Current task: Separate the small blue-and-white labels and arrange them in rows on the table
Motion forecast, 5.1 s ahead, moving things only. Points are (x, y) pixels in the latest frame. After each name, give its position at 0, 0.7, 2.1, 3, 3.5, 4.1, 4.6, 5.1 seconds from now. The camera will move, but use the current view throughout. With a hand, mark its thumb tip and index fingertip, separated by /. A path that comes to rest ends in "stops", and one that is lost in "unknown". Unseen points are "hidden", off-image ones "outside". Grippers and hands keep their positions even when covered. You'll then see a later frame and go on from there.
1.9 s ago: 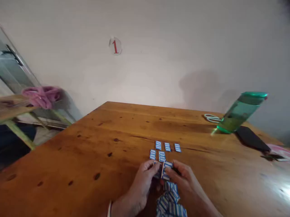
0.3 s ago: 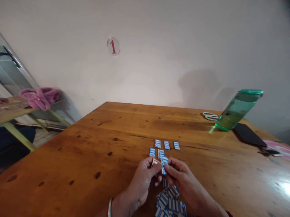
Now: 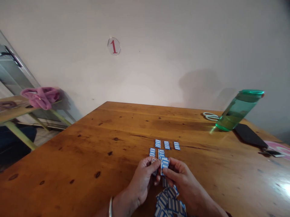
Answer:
stack of blue-and-white labels: (164, 166) (165, 166) (164, 164) (165, 165) (165, 167) (165, 168) (155, 158) (154, 158)
left hand: (162, 160)/(160, 168) (158, 156)/(155, 162) (163, 161)/(165, 163) (165, 164)/(167, 164) (166, 164)/(167, 167) (169, 168)/(168, 172) (157, 156)/(157, 159) (155, 156)/(154, 157)
right hand: (160, 167)/(158, 169) (163, 163)/(166, 171) (164, 163)/(166, 168) (164, 163)/(168, 168) (163, 164)/(164, 167) (163, 169)/(163, 166) (168, 171)/(167, 170) (178, 199)/(177, 211)

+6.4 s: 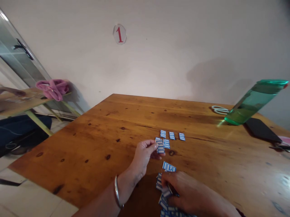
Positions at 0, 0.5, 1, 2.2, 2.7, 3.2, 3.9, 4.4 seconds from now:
stack of blue-and-white labels: (160, 146) (160, 147) (162, 149) (171, 157) (166, 151) (160, 145) (161, 146) (163, 149)
left hand: (161, 144)/(160, 148) (162, 144)/(160, 148) (162, 145)/(162, 150) (174, 153)/(174, 160) (168, 148)/(168, 155) (161, 142)/(162, 146) (161, 144)/(162, 148) (163, 146)/(163, 150)
right hand: (174, 199)/(167, 192) (168, 195)/(164, 192) (168, 164)/(168, 171) (173, 153)/(179, 161) (174, 151)/(175, 156) (174, 177)/(166, 177) (175, 181)/(171, 183) (173, 170)/(166, 172)

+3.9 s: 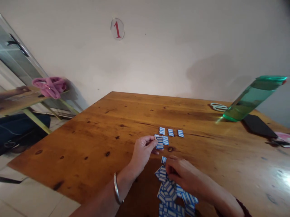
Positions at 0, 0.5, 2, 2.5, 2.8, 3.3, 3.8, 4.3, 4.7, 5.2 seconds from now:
stack of blue-and-white labels: (159, 143) (162, 145) (168, 152) (170, 152) (170, 152) (166, 147) (164, 149) stops
left hand: (160, 140)/(161, 144) (162, 142)/(162, 147) (169, 147)/(168, 152) (172, 149)/(171, 153) (173, 150)/(172, 154) (166, 147)/(165, 148) (160, 153)/(165, 152) (157, 158)/(159, 142) (158, 162)/(157, 142) (159, 164)/(159, 144)
right hand: (173, 176)/(170, 177) (171, 165)/(165, 167) (175, 146)/(174, 147) (175, 147)/(173, 148) (173, 147)/(172, 151) (165, 149)/(167, 151) (166, 150)/(167, 153) (170, 152)/(168, 154) stops

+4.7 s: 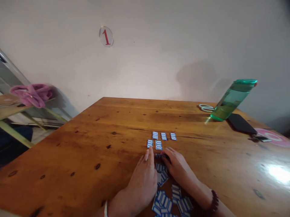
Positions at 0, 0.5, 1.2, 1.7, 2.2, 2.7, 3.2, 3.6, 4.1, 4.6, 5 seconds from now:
stack of blue-and-white labels: (158, 157) (158, 156) (158, 156) (158, 155) (159, 155) (159, 155) (160, 154) (159, 153) (158, 154) (164, 162) (164, 164)
left hand: (152, 170)/(151, 148) (153, 171)/(153, 150) (154, 173)/(152, 151) (155, 174)/(153, 150) (155, 174)/(153, 152) (155, 174)/(153, 151) (156, 168)/(152, 147) (160, 156)/(158, 157) (161, 157)/(156, 159) (168, 161)/(160, 162) (168, 163)/(160, 163)

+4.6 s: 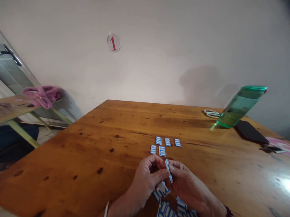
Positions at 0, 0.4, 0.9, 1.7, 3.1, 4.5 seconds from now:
stack of blue-and-white labels: (169, 171) (169, 172) (170, 175) (171, 175) (162, 162) hidden
left hand: (173, 170)/(164, 170) (173, 172)/(165, 171) (175, 174)/(165, 172) (174, 174)/(165, 172) (161, 165)/(162, 167) (158, 171)/(161, 171)

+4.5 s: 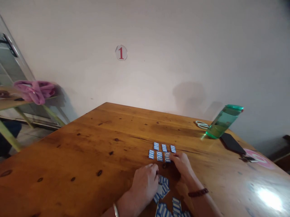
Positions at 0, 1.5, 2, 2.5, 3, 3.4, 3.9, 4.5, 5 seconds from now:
blue-and-white label with white back: (159, 189) (159, 189) (159, 189) (159, 189) (158, 189) (158, 189) (157, 190) (157, 190) (157, 168)
left hand: (155, 175)/(159, 176) (155, 172)/(157, 174) (154, 169)/(156, 172) (160, 180)/(166, 178) (159, 186)/(167, 185) (153, 184)/(156, 185) (153, 191)/(158, 189) (155, 190)/(157, 190) (156, 158)/(158, 163)

